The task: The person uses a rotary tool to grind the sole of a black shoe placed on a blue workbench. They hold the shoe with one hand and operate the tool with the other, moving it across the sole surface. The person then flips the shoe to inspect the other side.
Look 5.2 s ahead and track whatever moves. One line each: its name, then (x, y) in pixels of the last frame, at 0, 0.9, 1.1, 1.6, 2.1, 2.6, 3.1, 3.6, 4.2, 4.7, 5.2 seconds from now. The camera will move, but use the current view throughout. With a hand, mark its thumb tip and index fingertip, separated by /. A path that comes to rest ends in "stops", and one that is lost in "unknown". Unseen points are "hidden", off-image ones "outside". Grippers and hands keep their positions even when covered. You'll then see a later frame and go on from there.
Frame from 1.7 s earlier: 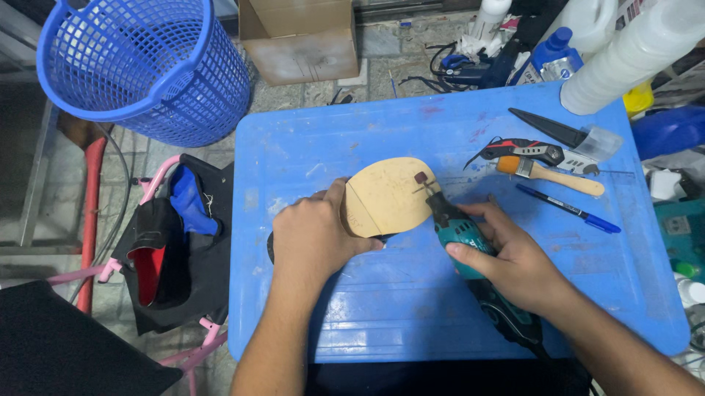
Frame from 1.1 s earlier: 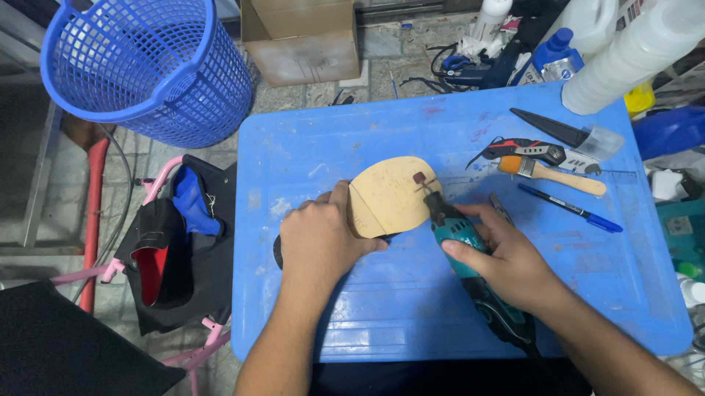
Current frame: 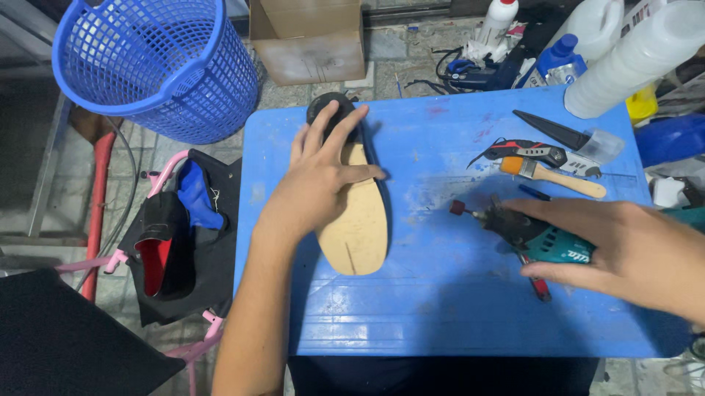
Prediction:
black shoe with tan sole: (349, 191) (363, 190) (364, 190) (362, 191) (360, 191) (365, 184) (365, 187) (365, 186) (362, 186) (364, 186) (367, 178)
teal and black rotary tool: (562, 244) (482, 230) (482, 230) (476, 247) (477, 247) (483, 239) (479, 248) (485, 242) (487, 251) (496, 244) (495, 232)
left hand: (342, 187)/(379, 173) (373, 167)/(343, 113) (373, 168)/(342, 109) (370, 164)/(342, 108) (356, 156)/(332, 100) (351, 151)/(325, 114) (351, 152)/(320, 109) (351, 152)/(325, 102) (343, 156)/(343, 110) (370, 161)/(329, 157) (353, 139)/(361, 163)
right hand: (521, 273)/(505, 198) (441, 251)/(435, 197) (445, 249)/(438, 197) (441, 266)/(432, 214) (440, 265)/(434, 217) (445, 258)/(435, 208) (445, 267)/(435, 221) (448, 260)/(442, 211) (453, 270)/(443, 220) (459, 262)/(457, 211) (454, 251)/(452, 198)

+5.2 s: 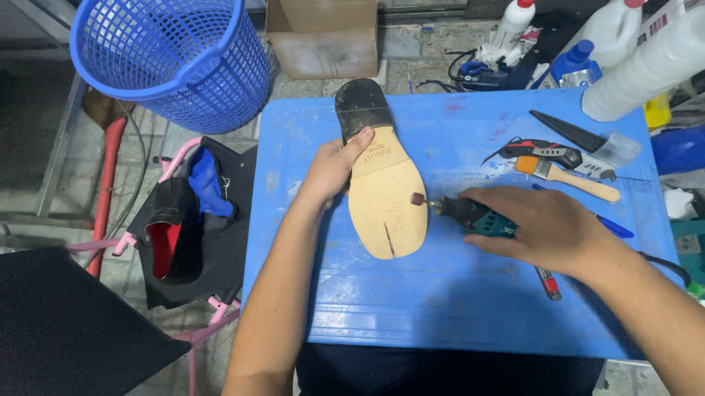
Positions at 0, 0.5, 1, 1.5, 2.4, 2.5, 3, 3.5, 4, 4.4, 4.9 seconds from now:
teal and black rotary tool: (507, 227) (507, 242) (506, 248) (491, 253) (493, 244) (491, 249) (492, 247) (495, 224) (496, 213) (490, 236) (491, 232)
right hand: (465, 244)/(464, 193) (468, 263)/(460, 209) (467, 269)/(458, 217) (459, 273)/(447, 221) (462, 269)/(445, 220) (462, 271)/(444, 222) (460, 271)/(445, 219) (460, 247)/(452, 194) (460, 234)/(456, 181) (457, 258)/(441, 207) (458, 251)/(445, 199)

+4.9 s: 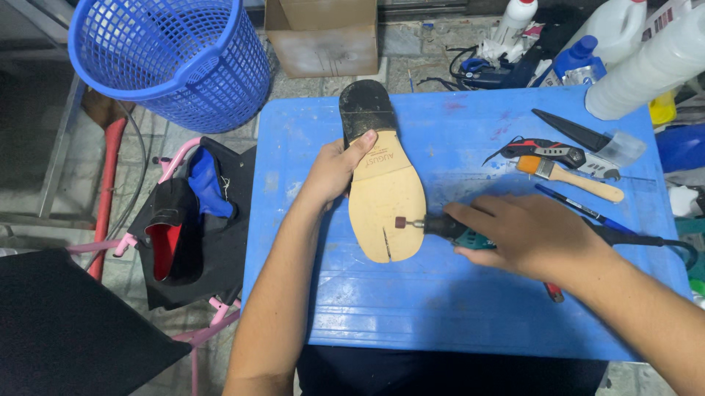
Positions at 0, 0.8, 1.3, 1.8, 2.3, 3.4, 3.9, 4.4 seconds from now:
teal and black rotary tool: (493, 234) (496, 232) (493, 232) (493, 229) (491, 248) (501, 219) (503, 199) (501, 215)
right hand: (461, 254)/(447, 201) (464, 255)/(449, 205) (458, 251)/(447, 202) (457, 250)/(445, 201) (460, 266)/(439, 219) (468, 241)/(456, 189) (468, 216)/(460, 169) (465, 237)/(454, 185)

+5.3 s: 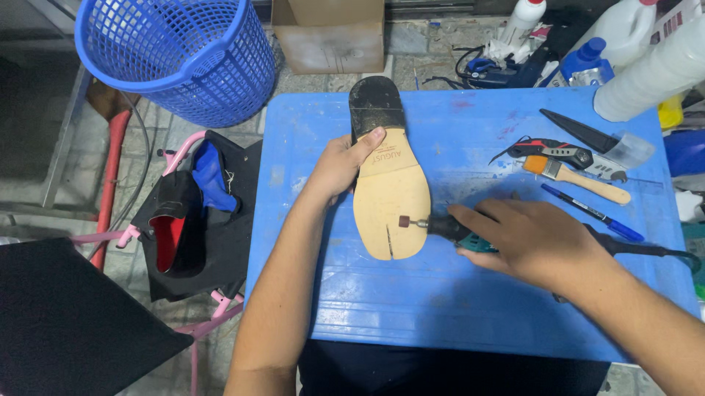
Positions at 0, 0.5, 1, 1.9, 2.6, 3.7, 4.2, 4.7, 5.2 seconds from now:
teal and black rotary tool: (499, 238) (505, 245) (502, 248) (493, 225) (493, 224) (490, 224) (490, 216) (493, 223) (495, 234)
right hand: (465, 262)/(450, 210) (471, 264)/(460, 214) (470, 263)/(462, 217) (462, 246)/(445, 197) (462, 248)/(446, 198) (460, 246)/(439, 199) (456, 242)/(438, 193) (457, 246)/(448, 191) (464, 259)/(445, 207)

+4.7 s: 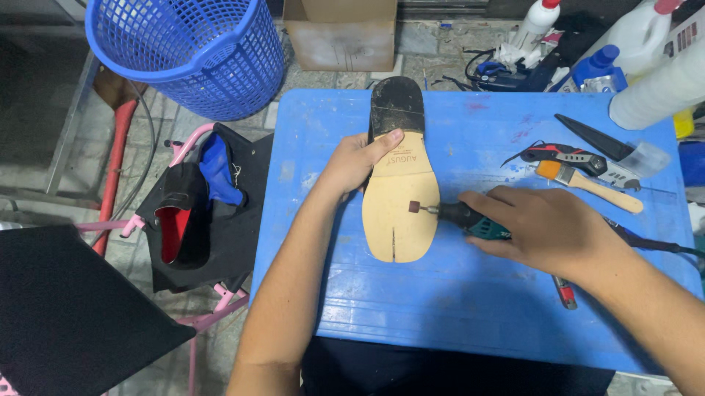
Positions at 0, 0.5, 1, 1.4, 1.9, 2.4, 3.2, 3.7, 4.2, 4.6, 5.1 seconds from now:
black shoe with tan sole: (399, 171) (400, 170) (399, 170) (405, 169) (406, 173) (417, 169) (442, 164) (442, 164) (415, 157) (406, 186) (398, 191)
teal and black rotary tool: (508, 225) (510, 236) (500, 263) (568, 248) (564, 272) (547, 234) (589, 221) (596, 229) (621, 250) (619, 244) (608, 243)
left hand: (401, 132)/(396, 160) (401, 133)/(396, 160) (400, 132)/(396, 158) (400, 133)/(396, 154) (397, 154)/(427, 119) (433, 152)/(419, 108) (577, 320)/(563, 197) (579, 334)/(571, 212) (405, 124)/(359, 85) (386, 197)/(346, 131) (377, 237)/(339, 182)
right hand: (470, 247)/(463, 192) (477, 260)/(459, 208) (469, 281)/(455, 234) (528, 269)/(540, 212) (555, 249)/(528, 227) (562, 218)/(515, 194) (594, 210)/(568, 178) (615, 215)/(570, 180) (584, 264)/(595, 203) (594, 265)/(613, 209) (584, 263)/(602, 211)

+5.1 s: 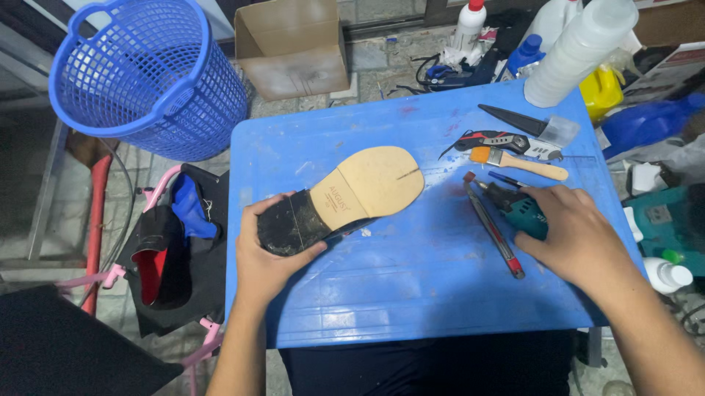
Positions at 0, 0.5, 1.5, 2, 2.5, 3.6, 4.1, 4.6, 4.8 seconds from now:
black shoe with tan sole: (339, 200) (360, 189) (338, 196) (340, 195) (336, 199) (345, 199) (346, 184) (295, 131) (309, 141)
teal and black rotary tool: (535, 220) (547, 229) stops
wooden-handled brush with orange bristles: (518, 164) (518, 164) (514, 179) (466, 188) stops
left hand: (325, 244)/(282, 199) (357, 247)/(291, 217) (330, 242)/(280, 204) (315, 248)/(276, 188) (310, 248)/(277, 195) (269, 178)/(259, 171) (311, 219)/(285, 157) (292, 205)/(261, 177) (292, 213)/(316, 194)
right hand: (521, 242)/(529, 192) (411, 212)/(441, 137) (544, 194)/(542, 177) (544, 155)/(544, 142) (479, 176)/(485, 124) (408, 172)/(398, 157) (420, 170)/(412, 151) (371, 155)/(395, 118) (338, 225)/(332, 183)

